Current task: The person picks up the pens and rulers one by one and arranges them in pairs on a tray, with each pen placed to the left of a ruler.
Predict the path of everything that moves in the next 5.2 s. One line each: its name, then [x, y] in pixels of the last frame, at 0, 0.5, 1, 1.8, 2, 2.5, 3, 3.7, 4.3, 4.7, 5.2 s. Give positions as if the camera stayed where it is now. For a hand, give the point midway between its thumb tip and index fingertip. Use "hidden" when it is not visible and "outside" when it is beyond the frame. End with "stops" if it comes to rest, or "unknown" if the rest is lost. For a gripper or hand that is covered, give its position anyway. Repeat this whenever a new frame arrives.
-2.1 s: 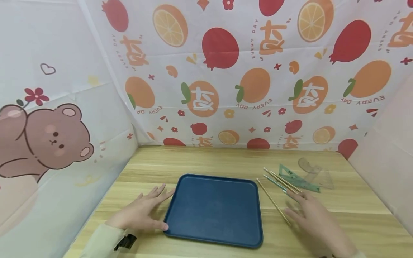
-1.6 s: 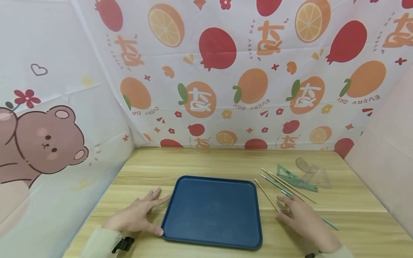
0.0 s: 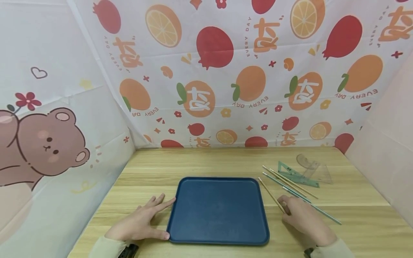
thin wooden pen: [276, 200] [276, 199] [274, 194] [255, 193] [251, 193] [237, 197] [224, 201] [205, 206] [197, 208] [193, 209] [188, 209]
right hand: [270, 210] [270, 210] [266, 203] [248, 200] [243, 200] [229, 202] [213, 206] [194, 211] [187, 216] [182, 218] [175, 220]

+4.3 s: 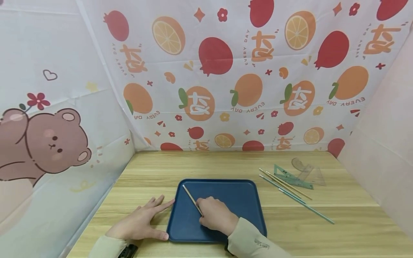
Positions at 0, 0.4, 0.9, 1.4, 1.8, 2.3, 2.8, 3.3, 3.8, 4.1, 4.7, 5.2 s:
thin wooden pen: [197, 207] [193, 208] [189, 209] [185, 211] [182, 212] [180, 213] stops
right hand: [187, 216] [183, 218] [176, 220] [172, 223] [169, 221] [165, 224] [163, 226] [162, 227] [163, 229] [167, 229] [177, 231] [190, 224]

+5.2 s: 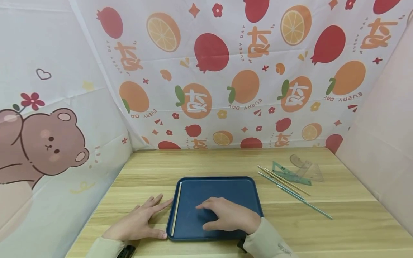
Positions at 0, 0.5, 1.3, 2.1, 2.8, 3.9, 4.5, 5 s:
right hand: [188, 221] [206, 206] [232, 187] [250, 180] [261, 179] [281, 177] [300, 171] [302, 170]

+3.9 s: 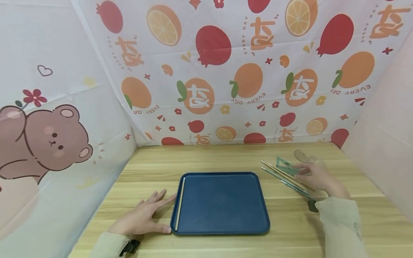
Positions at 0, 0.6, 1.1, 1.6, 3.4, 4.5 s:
right hand: [285, 173] [305, 167] [306, 166] [304, 166] stops

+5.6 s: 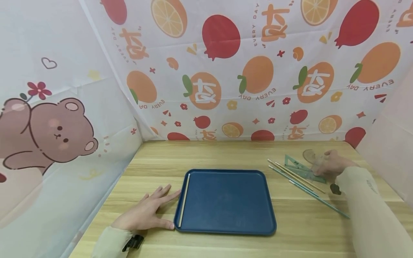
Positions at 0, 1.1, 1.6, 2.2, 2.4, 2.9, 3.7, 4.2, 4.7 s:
clear straight ruler: [319, 165] [319, 164] [323, 164] [327, 166] [326, 165] [318, 165] [310, 167] [305, 170] [302, 173]
right hand: [313, 164] [315, 161] [320, 159] [323, 155] [320, 154] [311, 153] [303, 156] [297, 155] [294, 157]

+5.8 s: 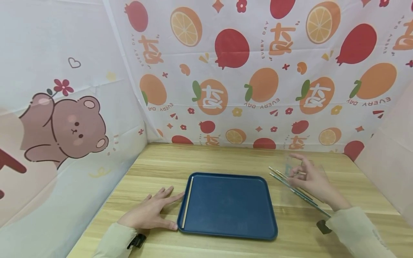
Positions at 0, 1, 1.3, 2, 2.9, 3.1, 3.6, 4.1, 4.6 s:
clear straight ruler: [286, 179] [267, 183] [261, 184] [249, 185] [236, 187] [233, 189] [225, 192] [220, 193] [214, 197]
right hand: [279, 168] [258, 170] [252, 170] [238, 170] [225, 173] [223, 174] [215, 177] [209, 179] [202, 183]

